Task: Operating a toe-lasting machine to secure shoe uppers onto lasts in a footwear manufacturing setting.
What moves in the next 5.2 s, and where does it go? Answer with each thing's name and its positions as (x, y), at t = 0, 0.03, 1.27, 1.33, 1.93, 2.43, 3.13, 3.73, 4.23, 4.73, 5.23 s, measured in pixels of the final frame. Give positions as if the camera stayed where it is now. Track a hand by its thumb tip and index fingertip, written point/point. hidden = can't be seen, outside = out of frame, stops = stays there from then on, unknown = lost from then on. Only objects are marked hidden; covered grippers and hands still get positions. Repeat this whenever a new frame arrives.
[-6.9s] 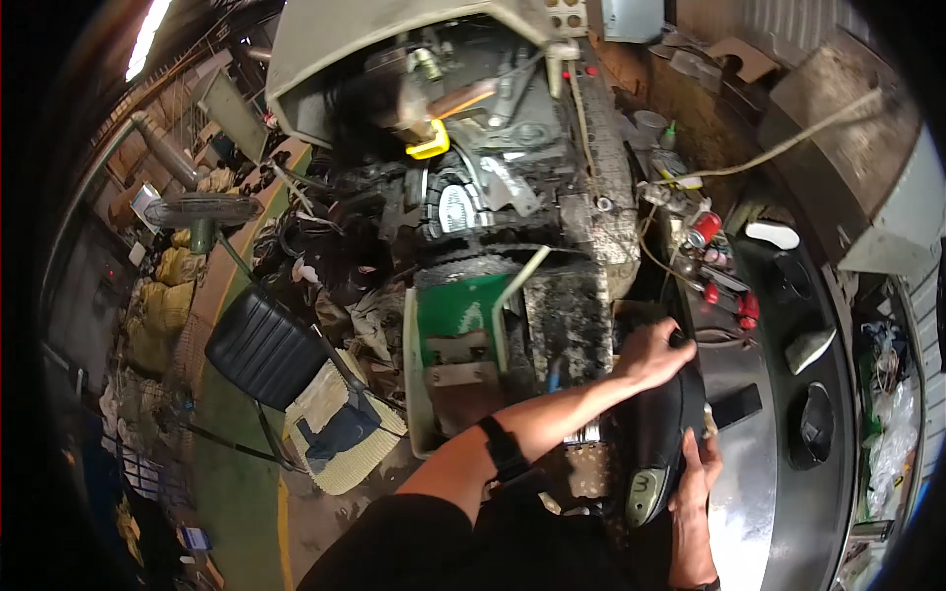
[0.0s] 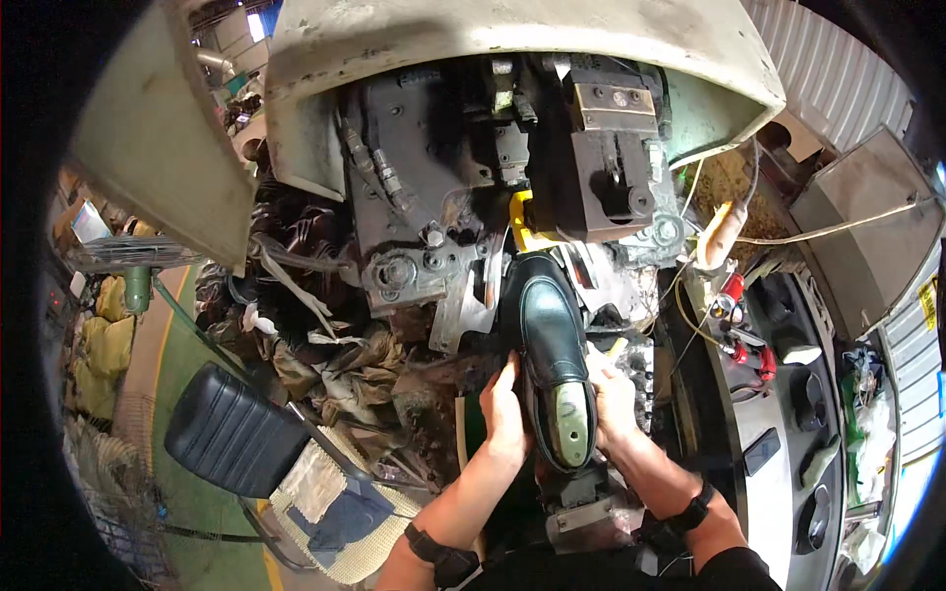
green shoe last: (571, 421) (570, 420) (563, 425) (563, 425) (571, 419) (569, 422) (566, 422) (564, 422) (568, 415) (568, 417) (550, 403)
left hand: (512, 357)/(529, 355) (511, 355)/(529, 354) (507, 350)/(514, 361) (507, 350)/(515, 356) (513, 352)/(529, 360) (514, 357)/(526, 362) (512, 353)/(523, 363) (510, 349)/(519, 354) (524, 363)/(554, 348) (520, 367)/(538, 356) (410, 422)/(393, 422)
right hand: (587, 360)/(580, 347) (586, 359)/(580, 345) (583, 349)/(565, 348) (583, 353)/(562, 355) (588, 354)/(587, 337) (590, 350)/(586, 337) (585, 350)/(580, 337) (587, 347)/(580, 345) (597, 352)/(548, 362) (594, 360)/(568, 359) (679, 404)/(677, 392)

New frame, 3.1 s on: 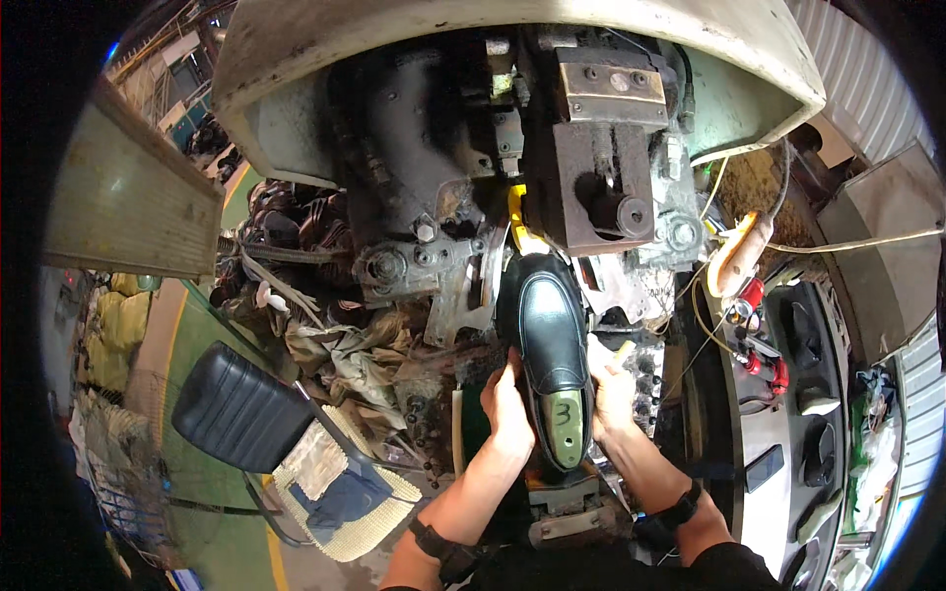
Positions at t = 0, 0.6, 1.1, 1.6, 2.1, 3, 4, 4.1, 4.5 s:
green shoe last: (563, 426) (562, 424) (565, 420) (566, 420) (551, 402) hidden hidden hidden hidden
black leather shoe upper: (800, 569) (800, 569) (800, 569) (800, 569) (800, 569) (800, 569) (789, 590) (790, 590) (756, 588)
green shoe last: (819, 516) (819, 516) (819, 516) (819, 516) (819, 516) (819, 516) (794, 559) (787, 562) (758, 549)
left hand: (512, 351)/(524, 361) (510, 346)/(521, 351) (521, 365)/(555, 350) (519, 367)/(540, 355) (410, 410)/(393, 408) (627, 426)/(612, 404) (761, 516)/(762, 509) (753, 548)/(757, 535) (764, 547)/(750, 557)
right hand: (589, 353)/(586, 337) (592, 348)/(586, 346) (601, 357)/(550, 362) (597, 364)/(571, 360) (683, 415)/(683, 401) (762, 568)/(772, 575) (766, 574)/(794, 574) (759, 578)/(787, 577) outside

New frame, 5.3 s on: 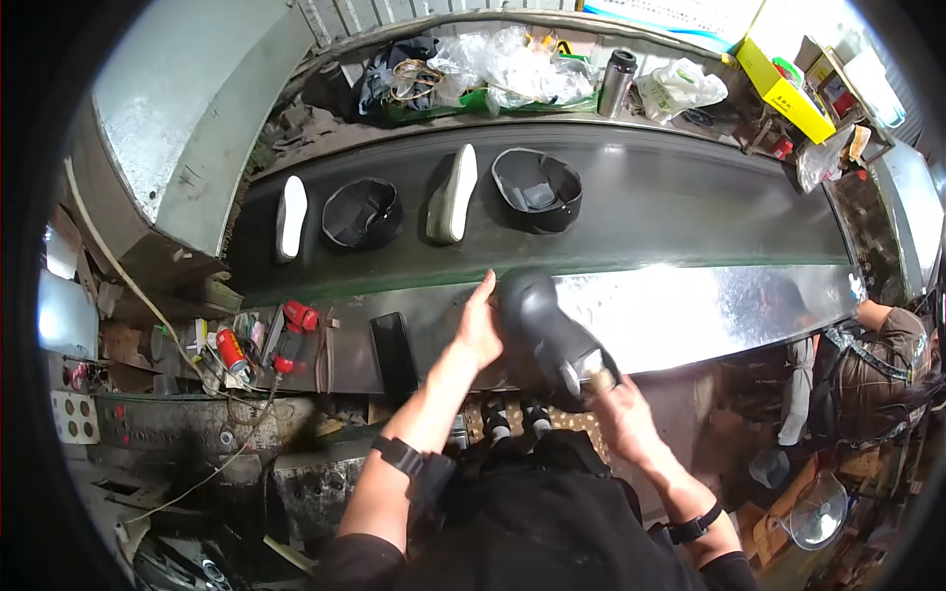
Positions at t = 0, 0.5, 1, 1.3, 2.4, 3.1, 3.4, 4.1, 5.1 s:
black leather shoe upper: (550, 337) (528, 331) (543, 351) (542, 356) outside outside outside outside outside
green shoe last: (581, 369) (559, 371) (578, 389) (579, 393) outside outside stops
left hand: (499, 279)/(529, 290) (507, 273)/(498, 283) (516, 300)/(509, 315) (515, 309)/(494, 311) outside outside outside outside outside
right hand: (592, 408)/(591, 393) (557, 412)/(572, 391) (567, 423)/(587, 378) (565, 422)/(592, 368) (314, 590)/(314, 582) (277, 586)/(268, 560) (274, 583)/(267, 559) (275, 571)/(262, 543) (303, 469)/(302, 451)

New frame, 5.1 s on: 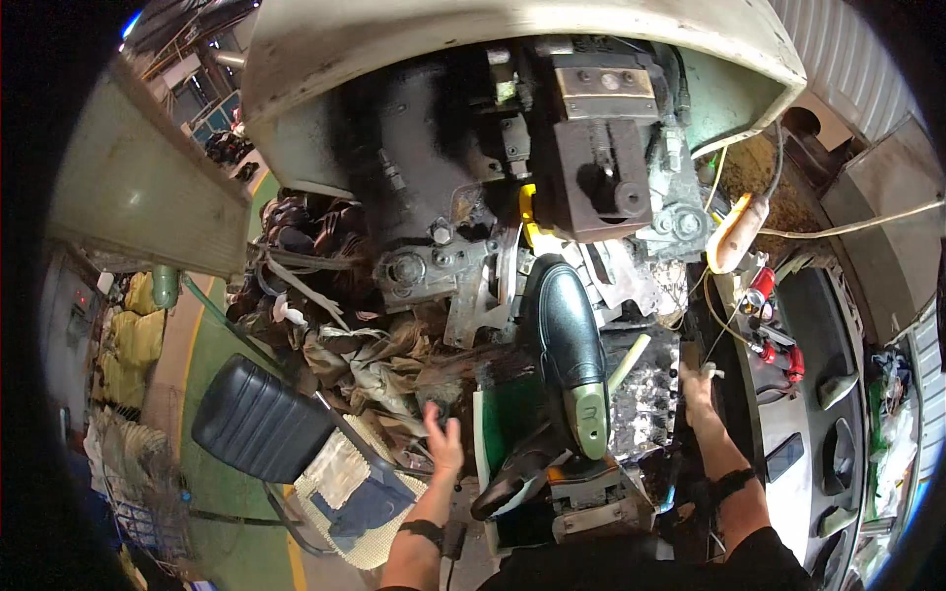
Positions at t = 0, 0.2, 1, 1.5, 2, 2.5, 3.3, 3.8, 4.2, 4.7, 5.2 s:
black leather shoe upper: (513, 482) (513, 482) (513, 482) (510, 478) (417, 556) (646, 543) (784, 554) outside hidden hidden hidden
green shoe last: hidden hidden hidden hidden (434, 573) (626, 565) (794, 568) outside hidden hidden hidden
black leather shoe upper: (828, 561) (828, 561) (828, 561) (828, 561) (828, 561) (828, 561) (828, 561) (828, 561) (818, 585) (802, 590) (784, 581)
green shoe last: (837, 522) (837, 522) (837, 522) (837, 522) (837, 522) (837, 522) (837, 522) (837, 522) (823, 556) (803, 569) (760, 518)
left hand: (452, 419)/(430, 405) (438, 422)/(426, 414) (445, 428)/(434, 422) (504, 514)/(483, 483) (355, 538)/(333, 480) (577, 526)/(585, 413) (793, 511)/(785, 492) (772, 513)/(763, 502) (759, 490)/(750, 480) (774, 514)/(770, 505) (781, 526)/(771, 535)
right hand: (676, 367)/(683, 360) (685, 379)/(707, 366) (675, 377)/(693, 365) (713, 406)/(718, 400) (706, 422)/(699, 403) (738, 521)/(661, 511) (783, 589)/(781, 568) unknown

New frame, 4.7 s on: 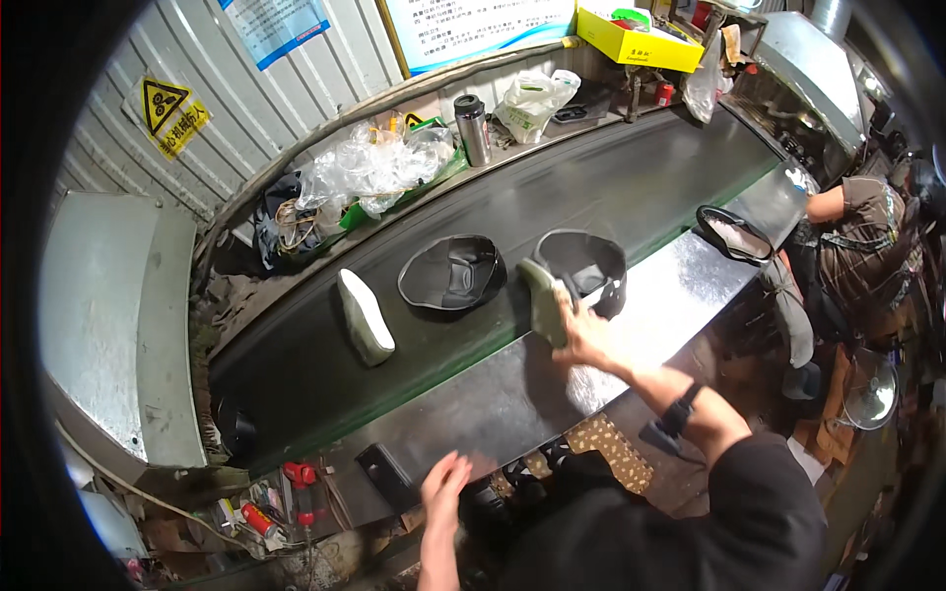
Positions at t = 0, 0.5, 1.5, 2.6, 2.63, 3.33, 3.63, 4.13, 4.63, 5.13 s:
black leather shoe upper: (581, 272) (573, 348) (517, 433) (514, 428) (513, 430) (424, 587) outside outside outside outside
green shoe last: (545, 301) (484, 431) (556, 465) (573, 451) (573, 453) (512, 570) outside outside outside outside
left hand: (463, 465)/(456, 453) (477, 435)/(497, 420) (469, 396)/(484, 395) (486, 394)/(467, 403) (483, 396)/(468, 404) (361, 578)/(358, 579) outside outside outside outside
right hand: (554, 354)/(563, 290) (616, 356)/(636, 336) (575, 488)/(579, 475) (578, 469)/(569, 425) (579, 470)/(570, 424) (433, 564)/(414, 532) outside outside outside outside

